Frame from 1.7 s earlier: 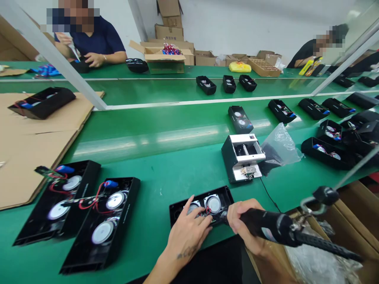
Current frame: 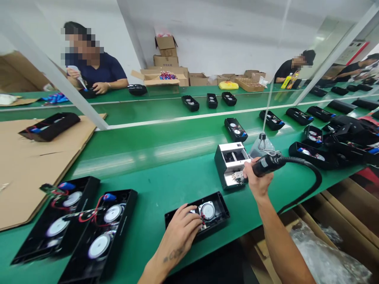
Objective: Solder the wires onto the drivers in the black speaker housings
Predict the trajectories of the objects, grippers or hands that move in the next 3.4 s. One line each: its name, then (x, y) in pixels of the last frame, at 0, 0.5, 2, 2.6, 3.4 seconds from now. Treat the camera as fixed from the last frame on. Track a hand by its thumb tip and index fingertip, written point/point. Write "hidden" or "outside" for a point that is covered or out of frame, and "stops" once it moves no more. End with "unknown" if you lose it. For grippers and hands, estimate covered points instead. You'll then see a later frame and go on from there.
black corded electric screwdriver: (262, 166) (271, 186) (257, 224) (253, 220) (236, 229)
left hand: (200, 224)/(204, 225) (205, 232)/(204, 229) (209, 233)/(209, 235) (204, 234)/(205, 223) (204, 231)/(203, 232)
right hand: (244, 162)/(250, 162) (253, 187)/(256, 180) (247, 225)/(250, 219) (234, 218)/(240, 212) (218, 223)/(223, 227)

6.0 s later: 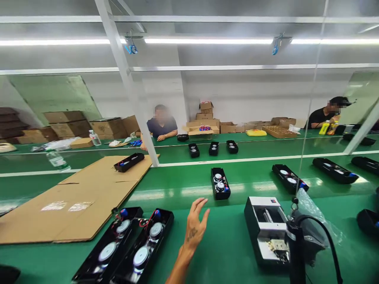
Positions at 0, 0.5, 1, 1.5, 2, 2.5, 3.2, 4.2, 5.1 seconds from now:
black speaker housing with two drivers: (147, 246) (155, 250) outside outside outside outside outside (230, 275) (231, 277)
left hand: (206, 209)/(207, 200) (158, 283)/(165, 256) unknown

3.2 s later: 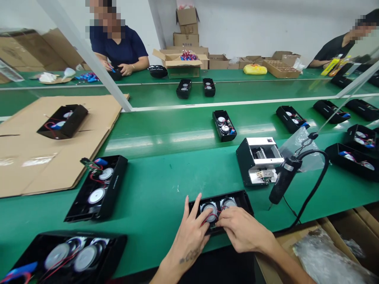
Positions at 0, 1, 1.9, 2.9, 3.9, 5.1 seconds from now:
black corded electric screwdriver: (284, 180) (284, 180) (284, 180) (284, 180) (312, 165) (303, 227)
black speaker housing with two drivers: (219, 212) (220, 199) (219, 198) (223, 208) stops
left hand: (209, 231)/(212, 225) (212, 215)/(206, 202) (214, 214)/(201, 210) (212, 230)/(211, 224) (214, 228)/(207, 224) (217, 226)/(211, 224)
right hand: (226, 229)/(216, 232) (213, 211)/(209, 197) (214, 209)/(210, 201) (239, 209)/(235, 198) (286, 157)/(293, 159) (268, 220)/(272, 212)

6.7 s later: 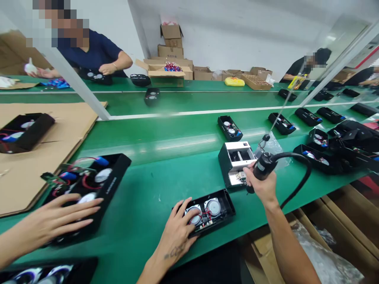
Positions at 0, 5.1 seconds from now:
black corded electric screwdriver: (261, 170) (253, 175)
black speaker housing with two drivers: (204, 213) (195, 136)
left hand: (200, 234)/(195, 230) (167, 185)/(172, 175)

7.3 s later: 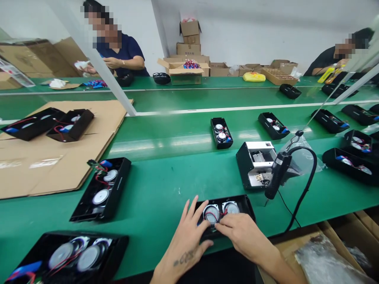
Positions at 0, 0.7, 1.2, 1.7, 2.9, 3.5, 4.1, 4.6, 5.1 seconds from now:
black corded electric screwdriver: (277, 176) (277, 176) (277, 176) (277, 176) (279, 172) (330, 183) (310, 193) (267, 213) (352, 180)
black speaker housing with two drivers: (223, 217) (222, 217) (223, 212) (223, 203) (225, 213) (225, 207) stops
left hand: (205, 238)/(211, 224) (211, 238)/(214, 229) (212, 231)/(218, 224) (216, 216)/(204, 209) (215, 233)/(212, 228) (219, 225)/(211, 223) (219, 226)/(213, 223) (220, 227)/(219, 221) (220, 227)/(213, 223)
right hand: (224, 228)/(216, 229) (227, 238)/(217, 235) (225, 230)/(216, 228) (217, 214)/(214, 203) (277, 179)/(287, 170) (294, 171)/(305, 172) (276, 188)/(286, 178) (230, 215)/(240, 199) (334, 158)/(340, 153)

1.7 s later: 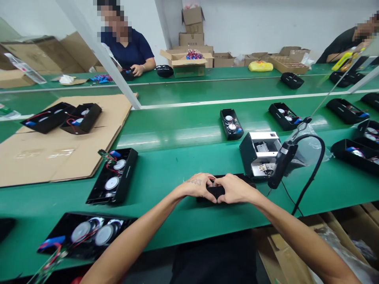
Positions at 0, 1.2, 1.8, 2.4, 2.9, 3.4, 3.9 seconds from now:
black corded electric screwdriver: (282, 164) (282, 162) (334, 170) (313, 179) (266, 197) (358, 165) (325, 159)
black speaker housing with two drivers: (225, 189) (226, 200) (226, 194) stops
left hand: (218, 203)/(206, 196) (217, 218)/(214, 214) (221, 211)/(214, 209) (221, 213)/(216, 209) (222, 213)/(221, 208) (222, 214)/(215, 209) (219, 211)/(213, 209)
right hand: (219, 201)/(216, 191) (280, 168)/(291, 160) (297, 159)/(309, 161) (278, 175)/(289, 166) (231, 199)/(241, 184) (340, 142)/(347, 139) (298, 150)/(309, 151)

